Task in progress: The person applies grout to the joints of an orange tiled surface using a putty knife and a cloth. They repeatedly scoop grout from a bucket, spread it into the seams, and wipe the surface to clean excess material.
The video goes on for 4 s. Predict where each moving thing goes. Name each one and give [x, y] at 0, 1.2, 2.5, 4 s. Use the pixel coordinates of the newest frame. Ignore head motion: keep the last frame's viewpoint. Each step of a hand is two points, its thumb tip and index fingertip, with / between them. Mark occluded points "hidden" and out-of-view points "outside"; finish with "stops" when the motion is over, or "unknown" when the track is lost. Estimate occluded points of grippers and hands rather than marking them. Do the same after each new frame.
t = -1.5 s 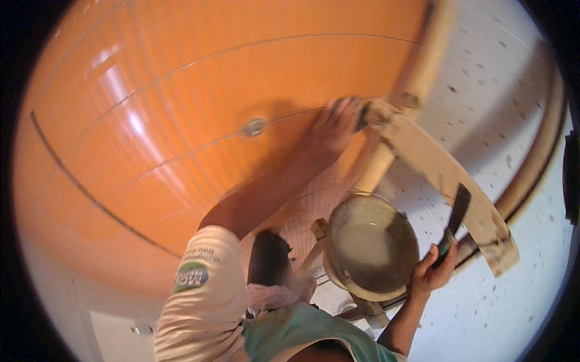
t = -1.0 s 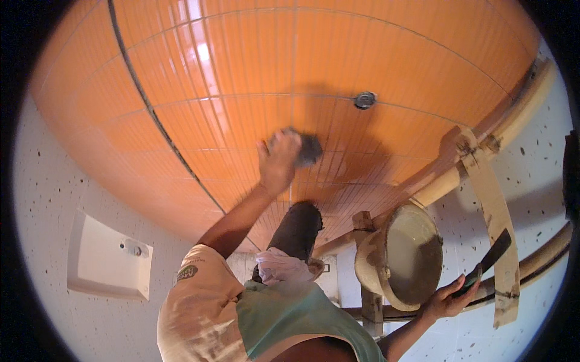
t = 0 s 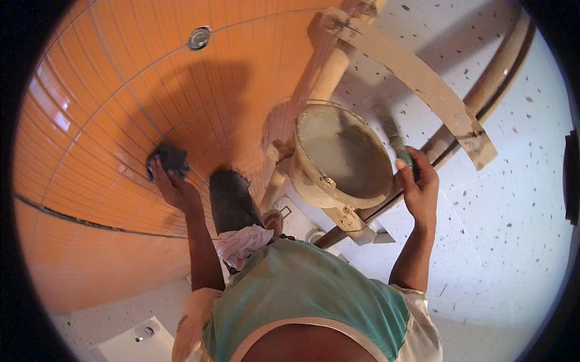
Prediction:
dark grey cloth: [169, 162] [233, 168] [369, 87] outside
green-handled putty knife: [394, 138] [355, 185] stops
left hand: [168, 170]/[153, 160] [214, 170]/[220, 151] [263, 169]/[266, 160] [277, 188]/[277, 182]
right hand: [399, 160]/[403, 150] [290, 215]/[294, 167] [371, 90]/[374, 80] outside

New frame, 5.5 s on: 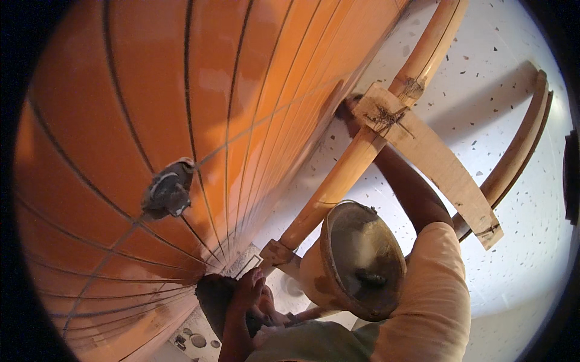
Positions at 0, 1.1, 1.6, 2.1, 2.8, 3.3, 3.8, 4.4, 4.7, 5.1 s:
dark grey cloth: [345, 109] [339, 141] [385, 204] [436, 216] outside outside outside [387, 33] [402, 17] outside
left hand: [263, 279]/[259, 268] [263, 276]/[259, 267] [245, 272]/[247, 265] [436, 227]/[428, 172] outside outside [389, 29]/[404, 18] [373, 44]/[382, 30] [390, 21]/[394, 5] outside
right hand: [337, 108]/[341, 98] [343, 144]/[349, 141] [401, 202]/[401, 202] [481, 206]/[464, 177] [508, 98]/[535, 90] [511, 112]/[530, 100] [512, 113]/[530, 99] [511, 111]/[530, 98] [512, 111]/[531, 97] [514, 108]/[531, 96]

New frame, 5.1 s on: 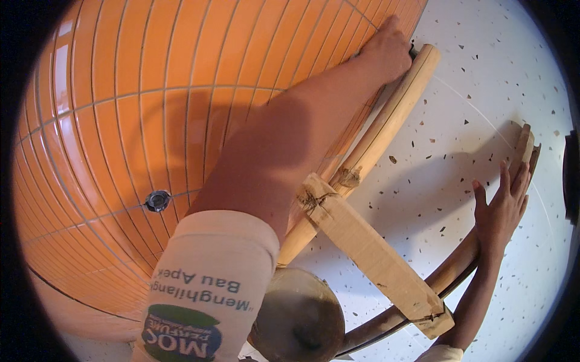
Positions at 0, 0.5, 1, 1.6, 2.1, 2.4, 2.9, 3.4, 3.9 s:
dark grey cloth: [411, 52] [399, 63] [398, 59] [397, 55] [349, 129] [365, 113] [395, 83] [373, 116] [352, 146]
left hand: [394, 61]/[397, 57] [383, 80]/[383, 77] [352, 129]/[364, 114] [388, 69]/[392, 59] [337, 149]/[351, 136] [367, 136]/[374, 119] [375, 111]/[374, 101] [350, 151]/[356, 142] [339, 156]/[343, 148]

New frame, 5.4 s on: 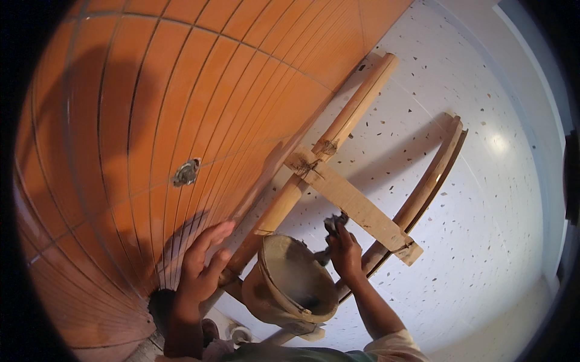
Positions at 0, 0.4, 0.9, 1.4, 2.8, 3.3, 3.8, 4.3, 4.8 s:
dark grey cloth: [334, 226] [347, 144] [351, 88] [337, 109] [268, 189] [261, 198] [263, 194] [251, 203] [263, 188]
left hand: [226, 249]/[225, 225] [193, 268]/[200, 263] [189, 272]/[191, 269] [201, 283]/[198, 282] [194, 279]/[191, 278] [198, 277]/[194, 275] stops
right hand: [332, 238]/[338, 223] [333, 158]/[343, 147] [332, 99]/[347, 90] [305, 117]/[318, 103] [269, 188]/[268, 183] [263, 187]/[260, 184] [267, 179]/[263, 177] [255, 190]/[251, 187] [262, 183]/[263, 177]

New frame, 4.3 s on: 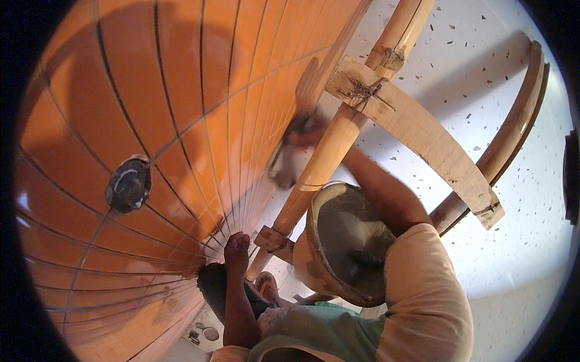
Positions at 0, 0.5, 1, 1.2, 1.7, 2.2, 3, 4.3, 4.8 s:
dark grey cloth: [293, 145] [304, 122] [353, 40] [303, 123] [323, 133] [342, 144] [333, 220] [351, 242] [351, 242]
green-handled putty knife: [366, 259] [366, 259] [366, 259] [366, 259] [366, 259] [366, 259] [366, 259] [411, 259] [514, 198]
left hand: [247, 236]/[243, 233] [246, 236]/[242, 233] [250, 235]/[246, 233] [247, 238]/[243, 236] [225, 257]/[223, 253] [213, 262]/[213, 257] [211, 263]/[217, 258] [231, 248]/[227, 240] [291, 202]/[281, 185]
right hand: [296, 127]/[291, 122] [303, 117]/[303, 108] [336, 76]/[339, 68] [315, 81]/[320, 73] [340, 55]/[352, 45] [356, 159]/[348, 138] [343, 246]/[325, 229] [420, 261]/[410, 247] [512, 217]/[503, 193]

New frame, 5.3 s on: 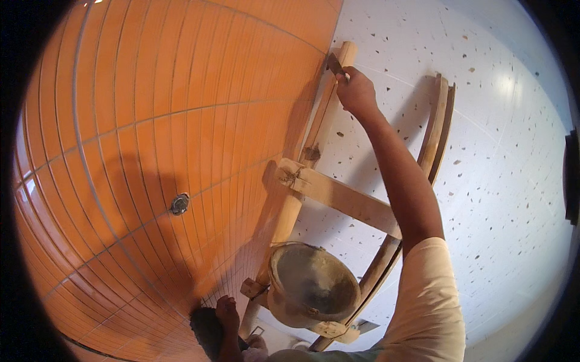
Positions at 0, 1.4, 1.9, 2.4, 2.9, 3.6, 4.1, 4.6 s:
green-handled putty knife: [337, 69] [376, 59] [342, 102] [334, 74] [337, 84] [324, 80] [326, 79] [330, 79]
right hand: [340, 77]/[343, 75] [367, 77]/[373, 84] [338, 106]/[337, 111] [337, 95]/[339, 89] [342, 102]/[345, 97] [333, 106]/[330, 105] [328, 103]/[330, 99] [338, 101]/[340, 96]

